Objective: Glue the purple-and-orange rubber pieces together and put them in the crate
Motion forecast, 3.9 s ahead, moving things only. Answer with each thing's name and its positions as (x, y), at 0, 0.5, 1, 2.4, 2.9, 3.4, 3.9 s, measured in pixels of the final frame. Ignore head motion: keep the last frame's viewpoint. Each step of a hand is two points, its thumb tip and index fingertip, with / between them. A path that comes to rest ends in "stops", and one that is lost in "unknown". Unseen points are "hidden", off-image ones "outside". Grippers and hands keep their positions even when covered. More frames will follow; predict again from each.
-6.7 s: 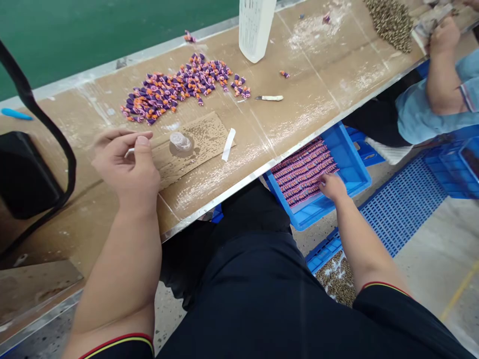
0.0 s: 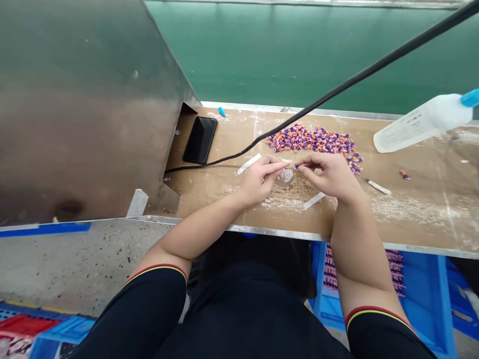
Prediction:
purple-and-orange rubber piece: (297, 166) (287, 173) (288, 174) (281, 162) (277, 163) stops
small pink rubber piece: (290, 165) (278, 164) (277, 167) (276, 162) (275, 164) stops
left hand: (284, 170)/(293, 163) (281, 163)/(282, 162) (283, 167)/(278, 166) (279, 161)/(280, 165) (278, 164)/(279, 168) stops
right hand: (299, 167)/(293, 169) (292, 173)/(286, 175) (290, 174)/(286, 177) (280, 164)/(277, 165) (277, 167)/(275, 169) stops

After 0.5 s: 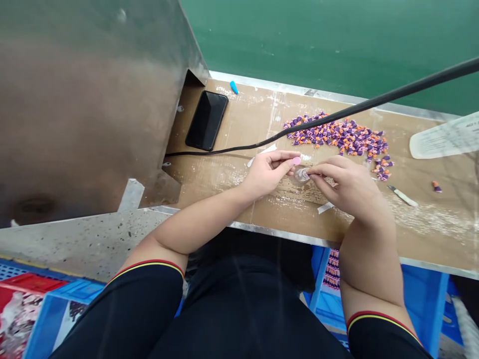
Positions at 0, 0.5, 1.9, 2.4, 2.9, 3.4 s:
purple-and-orange rubber piece: (306, 173) (306, 174) (304, 161) (300, 162) stops
right hand: (312, 174)/(304, 175) (309, 174)/(304, 177) (303, 163)/(298, 163) (299, 167)/(296, 168) stops

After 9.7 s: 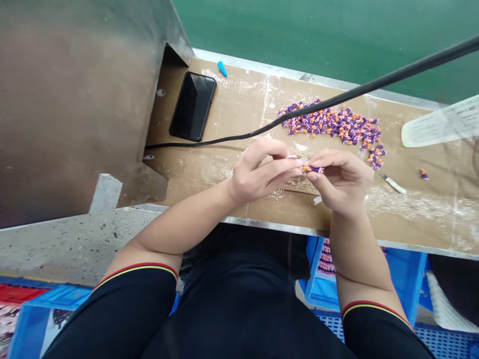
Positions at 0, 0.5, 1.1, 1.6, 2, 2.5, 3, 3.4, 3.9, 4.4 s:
purple-and-orange rubber piece: (313, 170) (321, 155) (304, 163) (302, 162) (308, 160) (307, 155) (307, 156) (302, 154) stops
small pink rubber piece: (293, 158) (291, 144) (291, 151) (292, 156) (293, 151) (293, 149) (292, 153) (294, 149) (295, 152) (296, 154)
left hand: (295, 177)/(300, 166) (285, 151)/(298, 152) (283, 158)/(298, 161) (289, 158)/(296, 158) (294, 156)/(298, 152) (300, 154)/(297, 149) (299, 153)/(295, 145) (303, 150)/(293, 151) (303, 156)/(294, 156) (306, 160)/(297, 162)
right hand: (302, 175)/(307, 171) (321, 159)/(311, 155) (307, 164)/(302, 165) (305, 164)/(300, 167) (310, 160)/(306, 161) (308, 155)/(303, 153) (305, 155)/(305, 151) (301, 157)/(299, 153) (299, 157)/(297, 156) (298, 157)/(296, 159)

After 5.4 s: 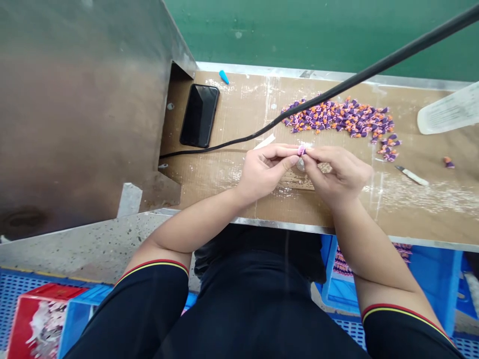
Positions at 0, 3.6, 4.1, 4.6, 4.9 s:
purple-and-orange rubber piece: hidden (345, 128) (334, 131) (310, 159) (310, 159)
small pink rubber piece: hidden hidden hidden (226, 222) (299, 166)
right hand: (303, 155)/(301, 156) (344, 133)/(342, 131) (334, 138)/(330, 129) (312, 158)/(309, 163) (311, 158)/(310, 162)

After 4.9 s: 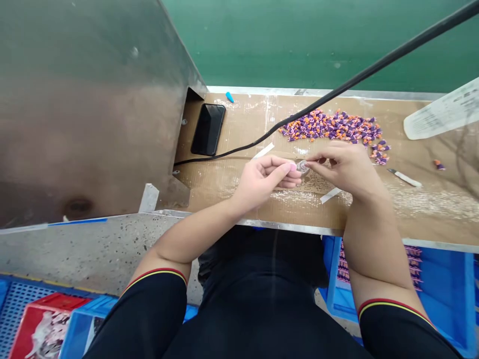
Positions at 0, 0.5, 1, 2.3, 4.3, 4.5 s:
purple-and-orange rubber piece: (305, 163) (303, 151) (293, 152) (293, 151) (402, 292) (399, 290)
small pink rubber piece: (292, 167) (290, 152) (287, 149) (290, 153) hidden hidden
left hand: (300, 163)/(294, 169) (295, 148)/(290, 154) (289, 149)/(288, 150) (293, 159)/(297, 153) (253, 209)/(254, 202) (254, 210)/(256, 204)
right hand: (306, 162)/(305, 166) (304, 151)/(300, 151) (292, 154)/(288, 154) (292, 156)/(288, 160) (399, 293)/(393, 293) (397, 295)/(389, 291)

